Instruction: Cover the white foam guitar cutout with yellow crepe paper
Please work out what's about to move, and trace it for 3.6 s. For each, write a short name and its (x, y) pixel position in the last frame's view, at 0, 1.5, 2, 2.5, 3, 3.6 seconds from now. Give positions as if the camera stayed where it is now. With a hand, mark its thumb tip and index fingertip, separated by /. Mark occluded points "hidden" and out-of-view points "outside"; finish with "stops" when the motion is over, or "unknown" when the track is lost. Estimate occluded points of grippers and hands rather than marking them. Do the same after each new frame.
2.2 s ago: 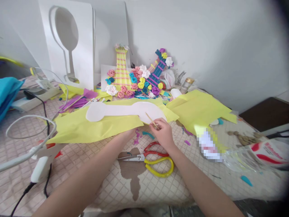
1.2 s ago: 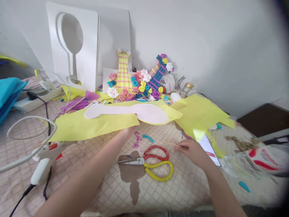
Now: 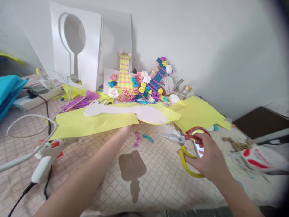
white foam guitar cutout with yellow crepe paper: (129, 110) (130, 111) (130, 112) (135, 110) (135, 117) (135, 119)
scissors with red and yellow handles: (184, 142) (170, 131) (172, 133) (185, 148) (179, 162) (170, 167)
left hand: (138, 111)/(137, 108) (140, 110)/(140, 108) (140, 113)/(140, 110) (136, 113)/(135, 110) (133, 131)/(129, 133) (148, 157)/(144, 160)
right hand: (181, 149)/(191, 136) (174, 138)/(181, 130) (173, 140)/(181, 134) (183, 156)/(193, 146) (182, 170)/(189, 158) (177, 174)/(182, 161)

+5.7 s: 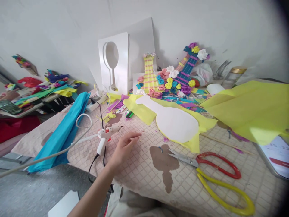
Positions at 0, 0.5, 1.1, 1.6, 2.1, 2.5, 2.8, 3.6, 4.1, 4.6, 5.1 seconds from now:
thin wooden stick: (224, 143) (224, 143) (192, 138) (165, 133) (157, 144) (160, 144) (163, 142) (164, 139) (165, 139) (160, 138) (147, 133)
left hand: (138, 138)/(141, 136) (141, 139)/(141, 147) (150, 133)/(153, 131) (165, 145)/(169, 140) (157, 143)/(158, 136) (160, 142)/(159, 135) (164, 143)/(164, 138) (165, 142)/(165, 142) (165, 141)/(165, 141) (161, 141)/(162, 140) (149, 135)/(148, 134)

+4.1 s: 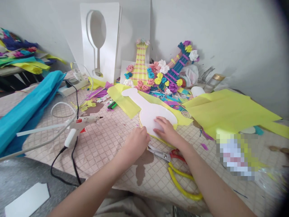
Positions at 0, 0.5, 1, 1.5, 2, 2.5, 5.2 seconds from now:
thin wooden stick: (144, 134) (139, 133) (127, 127) (124, 129) stops
left hand: (144, 136)/(145, 136) (140, 136)/(142, 135) (129, 129)/(129, 128) (139, 132)/(136, 139) (144, 157)/(147, 153) (153, 170)/(162, 161) unknown
right hand: (154, 129)/(153, 121) (154, 129)/(152, 121) (156, 127)/(153, 122) (116, 179)/(106, 168) (155, 136)/(156, 146) (146, 167)/(141, 150) (147, 181)/(148, 198)

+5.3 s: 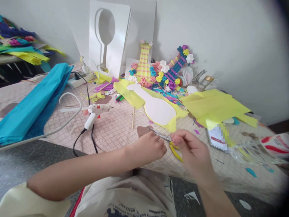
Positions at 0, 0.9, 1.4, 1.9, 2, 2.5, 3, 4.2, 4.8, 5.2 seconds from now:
white foam guitar cutout with yellow crepe paper: (151, 102) (151, 102) (151, 102) (151, 102) (151, 102) (152, 100) (149, 94) stops
left hand: (159, 149)/(159, 152) (144, 193)/(164, 200) (166, 147)/(172, 137) unknown
right hand: (175, 137)/(174, 143) (226, 147)/(224, 146) (174, 142)/(176, 147) (166, 143)/(164, 140) (180, 133)/(179, 137) (179, 124)/(168, 117) (187, 116)/(189, 111) (168, 113)/(169, 111) (170, 114)/(170, 113) (169, 114)/(172, 114)

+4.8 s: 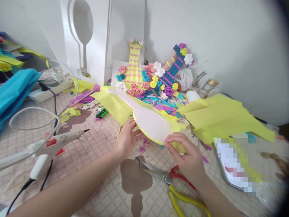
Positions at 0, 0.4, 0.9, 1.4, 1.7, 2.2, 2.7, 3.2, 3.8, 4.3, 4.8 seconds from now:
white foam guitar cutout with yellow crepe paper: (139, 111) (139, 111) (139, 111) (137, 112) (139, 110) (140, 109) (141, 109) (142, 110) (145, 114) (145, 115) (145, 112)
left hand: (137, 121)/(141, 119) (138, 122)/(141, 120) (138, 122)/(141, 119) (143, 129)/(142, 119) (149, 136)/(152, 137) (150, 139)/(153, 140) (149, 141)/(151, 143) (148, 138)/(150, 142) (140, 123)/(141, 126) (157, 137)/(160, 140) (156, 138)/(159, 139)
right hand: (168, 144)/(168, 144) (167, 144)/(170, 146) (170, 142)/(172, 145) (168, 141)/(164, 140) (158, 140)/(153, 140) (157, 141)/(151, 139) (155, 143)/(149, 142) (157, 144)/(152, 143) (160, 147)/(158, 146) (163, 147)/(161, 146) (162, 148)/(162, 149)

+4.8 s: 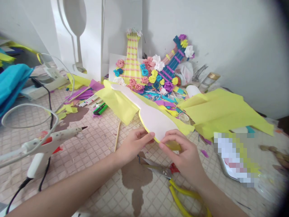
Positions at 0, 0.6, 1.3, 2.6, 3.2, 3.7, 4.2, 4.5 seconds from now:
white foam guitar cutout with yellow crepe paper: (144, 108) (143, 105) (143, 102) (138, 112) stops
left hand: (156, 134)/(159, 135) (157, 133)/(162, 133) (159, 135)/(162, 135) (154, 131)/(158, 134) (151, 129)/(156, 133) stops
right hand: (162, 144)/(162, 145) (164, 141)/(160, 142) (162, 140)/(160, 142) (160, 139)/(158, 141) (158, 139)/(155, 140) (157, 139)/(156, 139) (159, 139)/(158, 139) (162, 139)/(161, 140)

